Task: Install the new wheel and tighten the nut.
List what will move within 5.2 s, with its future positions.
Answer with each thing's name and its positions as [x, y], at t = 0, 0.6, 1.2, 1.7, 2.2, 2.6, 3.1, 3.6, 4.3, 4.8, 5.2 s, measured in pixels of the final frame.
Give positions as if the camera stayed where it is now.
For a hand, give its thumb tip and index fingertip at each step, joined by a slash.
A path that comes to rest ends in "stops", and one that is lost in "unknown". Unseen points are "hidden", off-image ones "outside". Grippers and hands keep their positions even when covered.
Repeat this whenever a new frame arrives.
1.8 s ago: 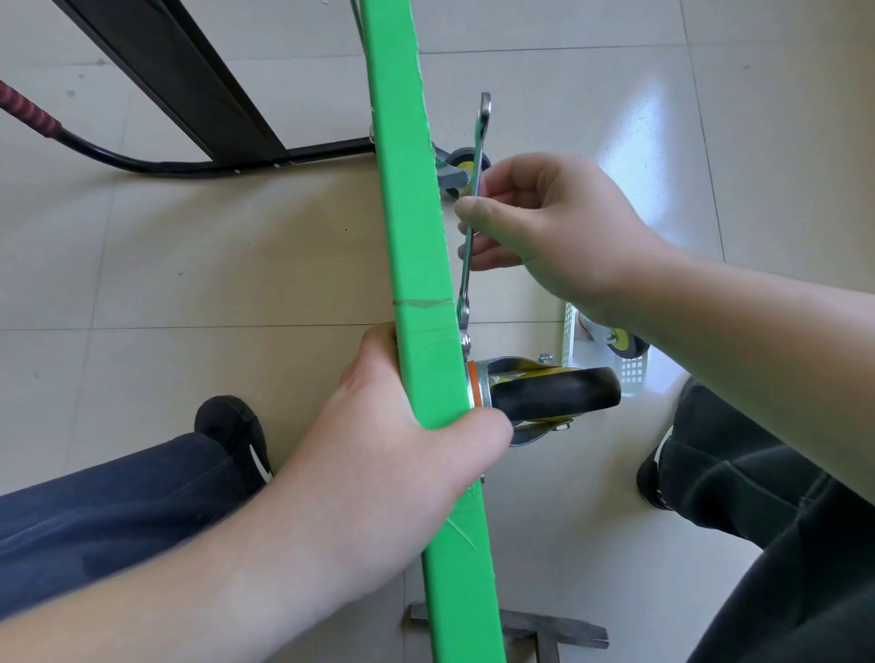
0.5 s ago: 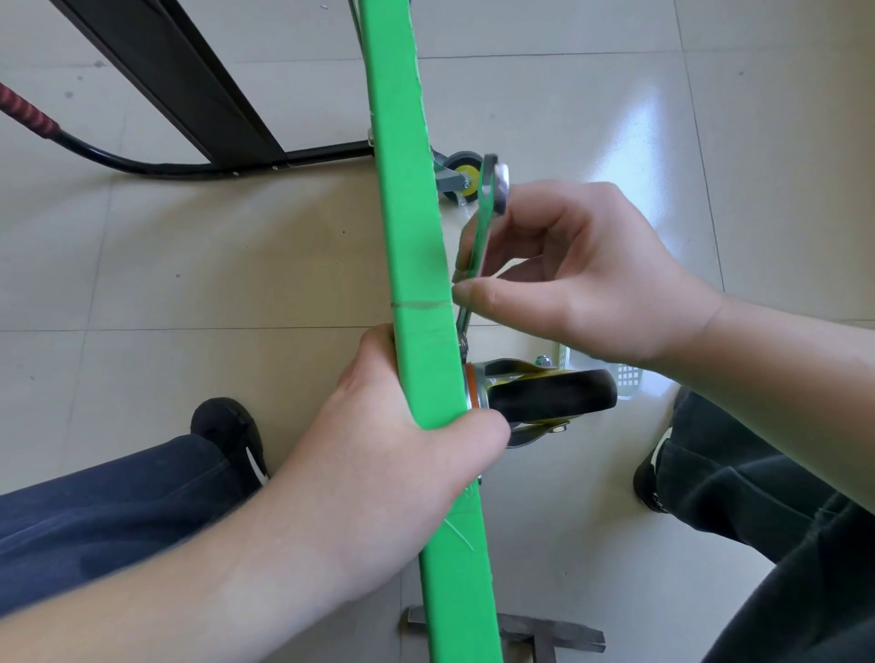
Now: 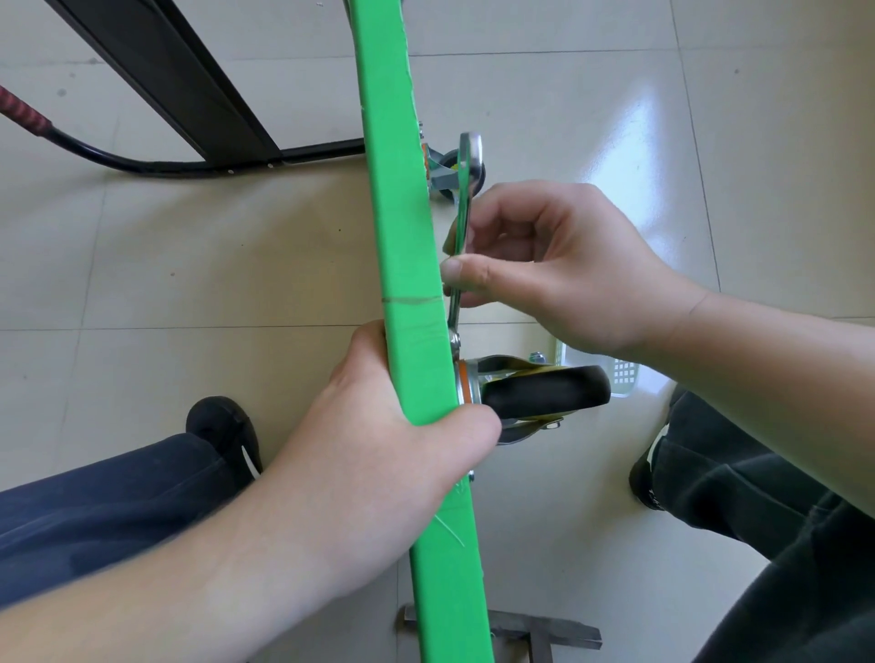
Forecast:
silver open-end wrench: [459, 243] [473, 293] [484, 281] [455, 206] [454, 239] [471, 267] [463, 256] [464, 264] [449, 240] [454, 272] [456, 285]
left hand: [481, 408]/[458, 356] [494, 416]/[453, 326] [492, 413]/[454, 328] [499, 399]/[452, 334] [500, 398]/[453, 339] [485, 412]/[455, 348] [479, 410]/[458, 361] [484, 413]/[457, 354] [504, 411]/[456, 340] [496, 415]/[453, 334] [497, 413]/[456, 335]
right hand: [452, 268]/[471, 264] [458, 281]/[466, 303] [476, 264]/[483, 284] [446, 211]/[463, 215] [449, 257]/[469, 252] [474, 282]/[468, 271] [460, 271]/[467, 269] [468, 285]/[468, 275] [446, 221]/[446, 251] [447, 249]/[450, 273] [450, 268]/[450, 286]

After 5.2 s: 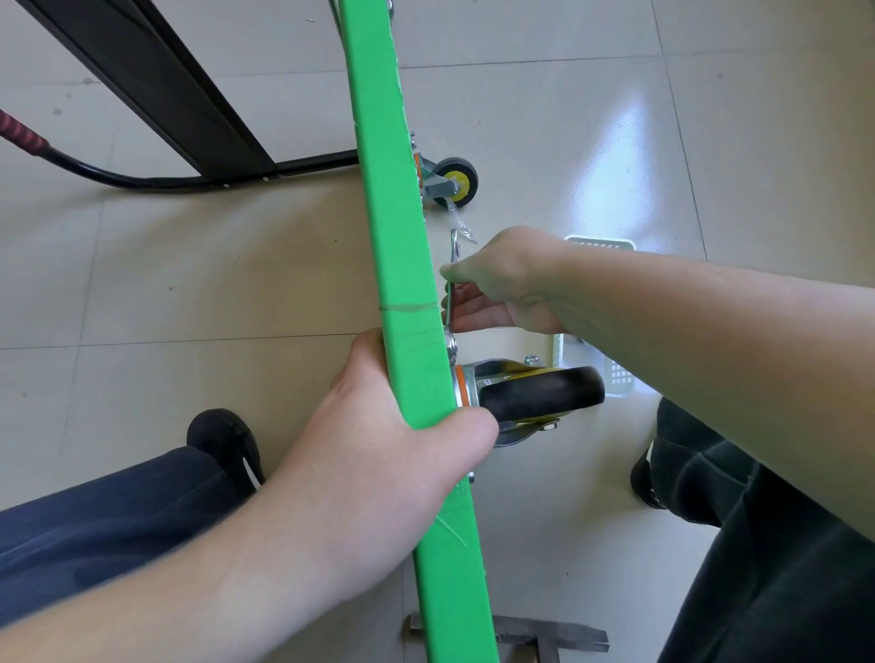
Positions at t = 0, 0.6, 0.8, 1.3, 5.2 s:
silver open-end wrench: [451, 291] [455, 291] [467, 272] [545, 250] hidden
left hand: [493, 414]/[451, 341] [487, 415]/[458, 355] [484, 416]/[455, 363] [499, 412]/[457, 356] [493, 406]/[442, 341]
right hand: [445, 275]/[445, 292] [451, 273]/[449, 290] [471, 245]/[469, 261] [553, 230]/[539, 244] [586, 383]/[581, 370]

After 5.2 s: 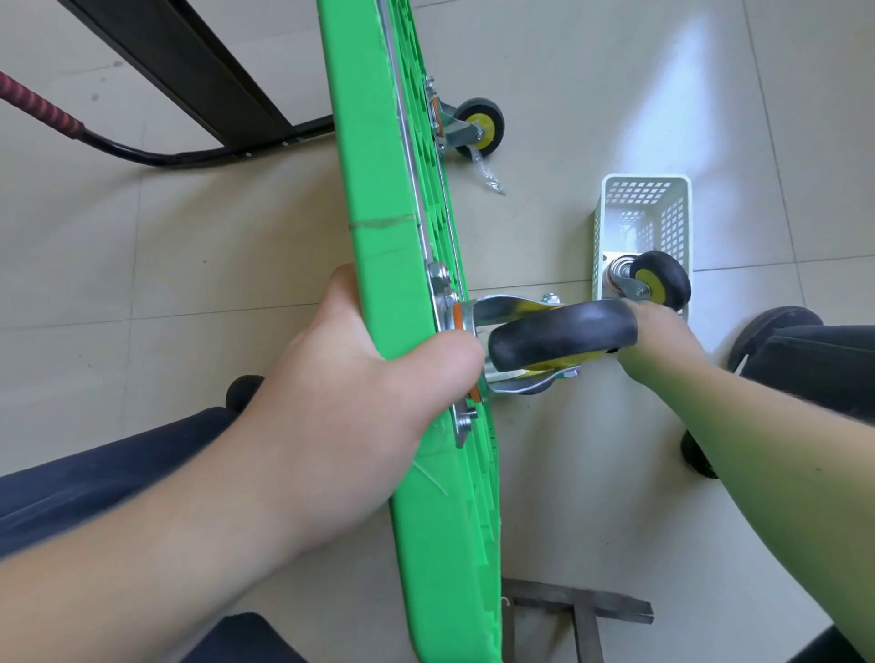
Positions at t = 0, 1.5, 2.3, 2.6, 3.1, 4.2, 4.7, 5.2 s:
small silver hex nut: hidden [560, 486] [501, 422] [498, 413] [477, 417] stops
left hand: [483, 339]/[439, 279] [527, 419]/[457, 329] [537, 623]/[480, 441] [531, 610]/[483, 437] [520, 614]/[480, 440] [506, 587]/[475, 442] [518, 604]/[478, 440] [510, 586]/[478, 448]
right hand: [627, 338]/[622, 325] [557, 450]/[537, 506] [499, 428]/[497, 421] [495, 422]/[488, 413] [478, 420]/[467, 416] [471, 406]/[479, 425] [466, 413]/[469, 416] [475, 399]/[478, 423]

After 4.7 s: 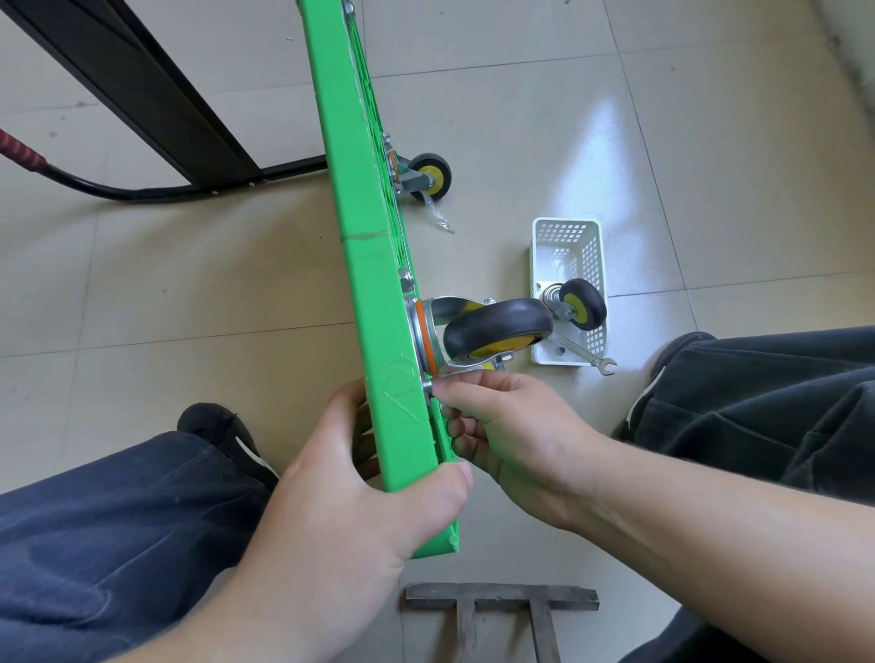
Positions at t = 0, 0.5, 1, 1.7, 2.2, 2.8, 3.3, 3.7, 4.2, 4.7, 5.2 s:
small silver hex nut: [432, 390] [436, 392] [445, 388] [442, 418] [449, 396] [440, 394] [437, 392] stops
left hand: [467, 485]/[437, 391] [463, 486]/[437, 400] [470, 486]/[439, 396] [466, 486]/[446, 401] [473, 488]/[440, 399] [465, 483]/[433, 399] [471, 481]/[436, 405] [470, 481]/[436, 400] [466, 481]/[435, 402] [479, 466]/[433, 404] [463, 485]/[435, 408]
right hand: [427, 391]/[429, 395] [433, 380]/[436, 402] [436, 401]/[440, 395] [445, 436]/[435, 424] [451, 395]/[449, 394] [442, 398]/[438, 402] [436, 384]/[435, 401] [435, 389]/[436, 395] [436, 382]/[437, 394] [440, 396]/[433, 397] [433, 386]/[432, 393]

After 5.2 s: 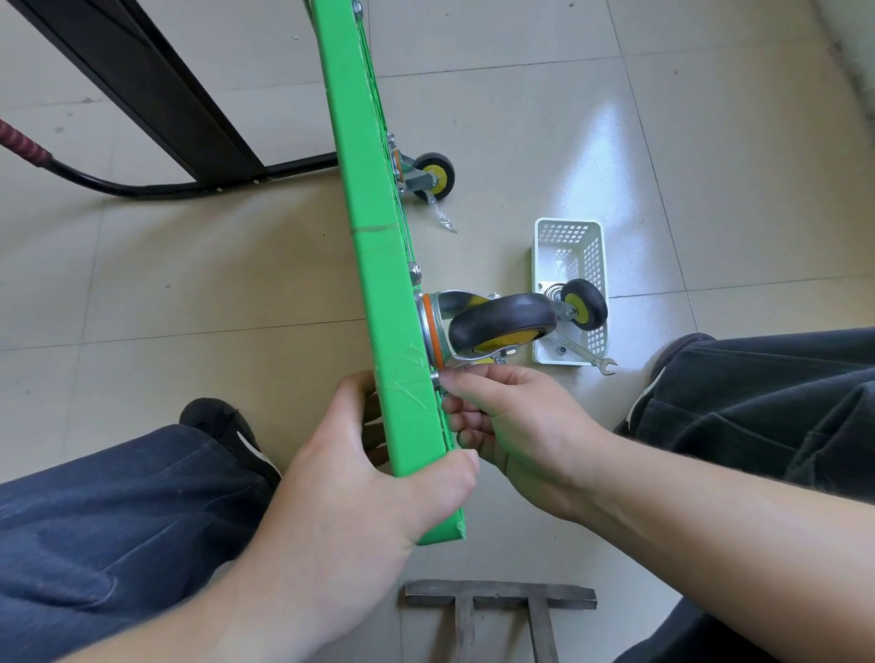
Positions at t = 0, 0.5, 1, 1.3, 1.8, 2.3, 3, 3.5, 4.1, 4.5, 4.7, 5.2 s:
left hand: [466, 474]/[439, 400] [480, 465]/[438, 397] [468, 467]/[438, 403] [471, 468]/[440, 397] [465, 465]/[439, 401] [474, 461]/[442, 399] [469, 471]/[441, 397] [480, 456]/[439, 398] [467, 468]/[438, 400] [463, 470]/[436, 399] [474, 462]/[435, 399] [470, 467]/[436, 394]
right hand: [436, 380]/[435, 387] [438, 376]/[432, 387] [465, 396]/[454, 403] [445, 394]/[440, 395] [443, 387]/[440, 402] [442, 386]/[438, 407] [435, 385]/[429, 392] [437, 388]/[430, 387] [433, 386]/[424, 389] [430, 383]/[419, 389] [436, 385]/[434, 406] [487, 395]/[482, 412]

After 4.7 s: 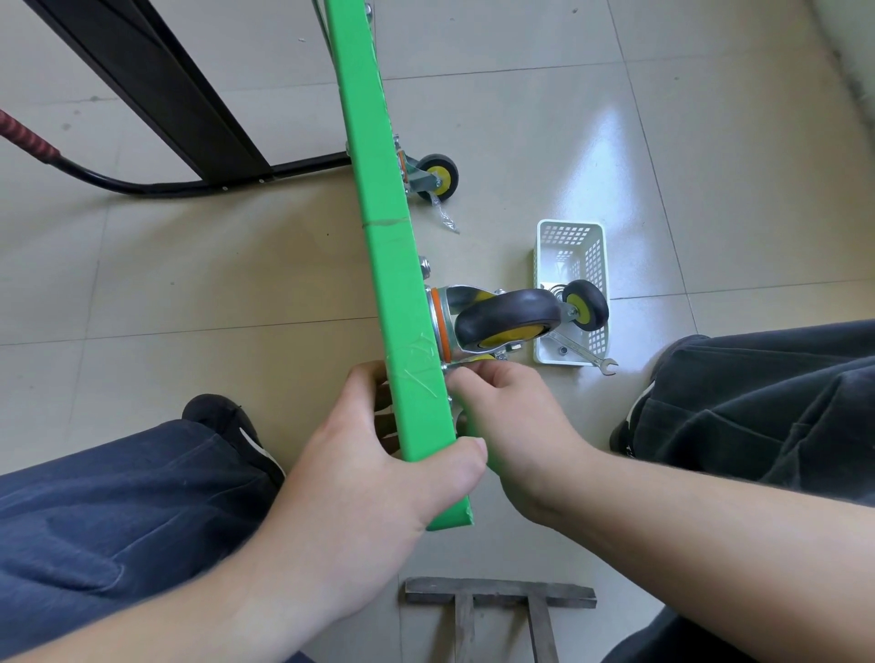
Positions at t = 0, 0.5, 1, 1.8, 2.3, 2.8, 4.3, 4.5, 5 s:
silver open-end wrench: [581, 350] [581, 350] [581, 350] hidden hidden [546, 351] [601, 521] [580, 509] [546, 468]
left hand: [481, 451]/[442, 390] [478, 454]/[443, 385] [497, 449]/[437, 376] [485, 411]/[430, 331] unknown
right hand: [442, 378]/[439, 400] [491, 390]/[485, 407] [541, 370]/[547, 394] [575, 357]/[577, 355] unknown

